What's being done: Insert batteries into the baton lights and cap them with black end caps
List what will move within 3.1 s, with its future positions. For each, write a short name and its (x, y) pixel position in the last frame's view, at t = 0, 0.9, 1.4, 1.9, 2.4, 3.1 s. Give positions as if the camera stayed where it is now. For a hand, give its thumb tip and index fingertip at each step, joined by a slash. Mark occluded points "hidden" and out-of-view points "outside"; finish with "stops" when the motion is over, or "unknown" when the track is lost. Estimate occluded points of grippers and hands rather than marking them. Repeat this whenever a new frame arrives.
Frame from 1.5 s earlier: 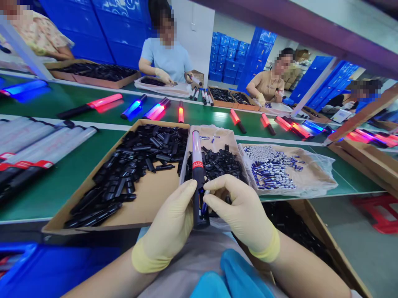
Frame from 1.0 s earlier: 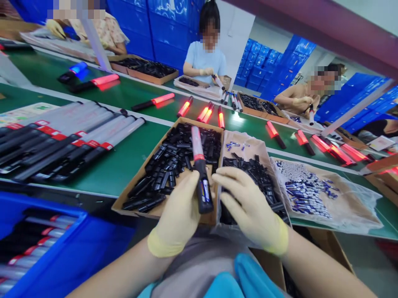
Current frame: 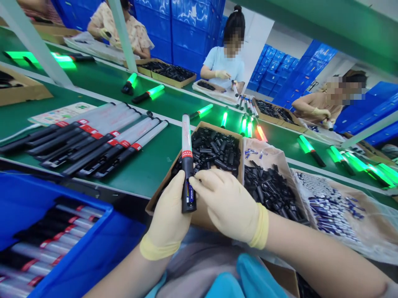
baton light with black handle: (187, 158) (179, 154) (193, 158) (251, 173) (264, 180) (239, 118)
blue and white battery: (191, 193) (183, 186) (195, 192) hidden hidden hidden
black plastic battery cap: hidden (214, 190) (212, 191) (249, 215) (260, 221) hidden
left hand: (195, 189)/(189, 173) (176, 168)/(187, 163) (191, 171)/(200, 169) (246, 187)/(253, 187) (265, 204)/(263, 195) (198, 164)/(205, 156)
right hand: (206, 199)/(187, 182) (224, 177)/(218, 175) (211, 192)/(209, 186) (253, 211)/(250, 203) (263, 211)/(265, 195) (248, 139)/(240, 136)

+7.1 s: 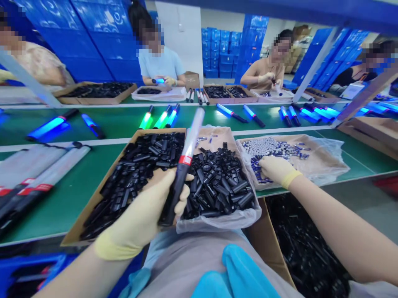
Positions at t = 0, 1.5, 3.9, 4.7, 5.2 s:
baton light with black handle: hidden (202, 171) (175, 167) (145, 184) (89, 199)
blue and white battery: hidden hidden hidden (153, 209) (99, 236)
right hand: (265, 168)/(264, 169) (266, 177)/(263, 180) (261, 164)/(261, 167) (156, 217)/(147, 208) (103, 233)/(98, 217)

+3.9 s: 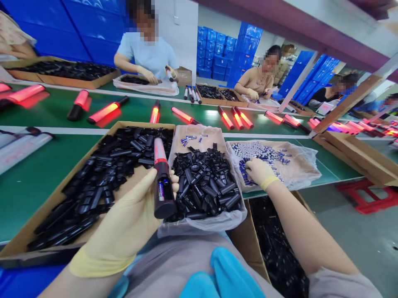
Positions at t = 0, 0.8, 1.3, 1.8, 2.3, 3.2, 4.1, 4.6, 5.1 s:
baton light with black handle: (162, 166) (124, 184) (45, 202) outside outside outside outside (35, 196) (129, 191)
blue and white battery: (161, 190) hidden hidden outside outside outside outside (41, 246) (118, 242)
blue and white battery: hidden (132, 213) (54, 248) outside (10, 237) outside (7, 230) (49, 243) (123, 242)
black plastic battery cap: hidden hidden hidden hidden hidden hidden hidden (128, 210) (137, 199)
left hand: (157, 173)/(169, 169) (129, 193)/(139, 200) (47, 209)/(69, 206) outside outside outside outside (41, 208)/(66, 203) (126, 202)/(141, 208)
right hand: (248, 167)/(248, 171) (135, 222)/(125, 212) (61, 245)/(56, 224) (82, 231)/(91, 232) (90, 218)/(102, 218) (158, 187)/(157, 189) (171, 178)/(167, 178) (127, 219)/(122, 216) (139, 202)/(137, 193)

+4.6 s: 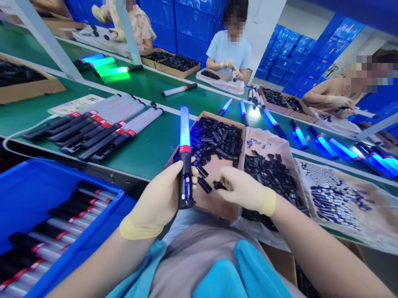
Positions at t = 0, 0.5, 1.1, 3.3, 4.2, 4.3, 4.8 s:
baton light with black handle: (185, 153) (236, 173) (259, 175) hidden hidden hidden hidden
baton light with black handle: (131, 133) (131, 133) (131, 133) (234, 148) (263, 176) (263, 176) (252, 170)
blue and white battery: (185, 188) (228, 210) hidden hidden hidden hidden hidden
blue and white battery: (188, 188) (231, 211) hidden hidden hidden hidden hidden
black plastic battery cap: (220, 185) (252, 184) (254, 212) hidden hidden hidden hidden
left hand: (186, 163)/(198, 165) (233, 181)/(243, 191) (253, 185)/(265, 192) (254, 162)/(253, 170) (296, 193)/(295, 194) (294, 194)/(293, 194) (282, 185)/(281, 183)
right hand: (218, 192)/(215, 188) (253, 186)/(253, 179) (261, 212)/(253, 204) (324, 192)/(321, 190) (302, 227)/(306, 228) (301, 226)/(307, 227) (308, 233)/(293, 212)

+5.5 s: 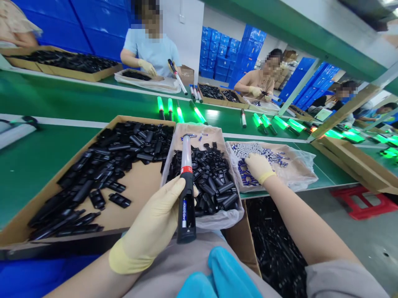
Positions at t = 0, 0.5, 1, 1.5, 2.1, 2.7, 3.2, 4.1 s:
baton light with black handle: (187, 175) (196, 179) (185, 176) (188, 176) (182, 177) (127, 182) (7, 179) (115, 174)
blue and white battery: (184, 214) (184, 224) (172, 215) (172, 215) (168, 219) (106, 240) outside hidden
blue and white battery: hidden hidden hidden hidden (200, 203) (98, 235) (4, 228) hidden
left hand: (186, 179)/(195, 187) (194, 191)/(196, 174) (183, 180)/(188, 175) (186, 178)/(190, 175) (183, 180)/(188, 175) (123, 185)/(137, 176) outside/(14, 190) (97, 186)/(125, 168)
right hand: (249, 163)/(248, 164) (201, 212)/(190, 212) (256, 163)/(248, 161) (246, 170)/(248, 171) (205, 197)/(202, 199) (110, 244)/(99, 246) (108, 207)/(107, 207) (108, 233)/(105, 216)

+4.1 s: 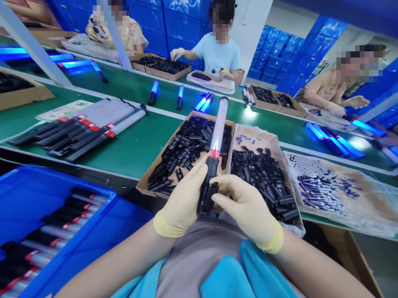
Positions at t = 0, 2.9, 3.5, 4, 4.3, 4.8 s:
baton light with black handle: hidden (280, 164) (260, 164) (248, 161) (260, 166) (266, 167)
blue and white battery: hidden hidden (266, 200) (252, 194) (256, 199) (277, 204)
left hand: (208, 162)/(216, 153) (274, 168)/(282, 173) (259, 169)/(267, 176) (253, 174)/(251, 167) (258, 173)/(264, 179) (274, 177)/(275, 175)
right hand: (214, 198)/(209, 185) (315, 187)/(313, 189) (265, 208)/(262, 204) (264, 225)/(255, 190) (307, 185)/(302, 187) (307, 204)/(300, 193)

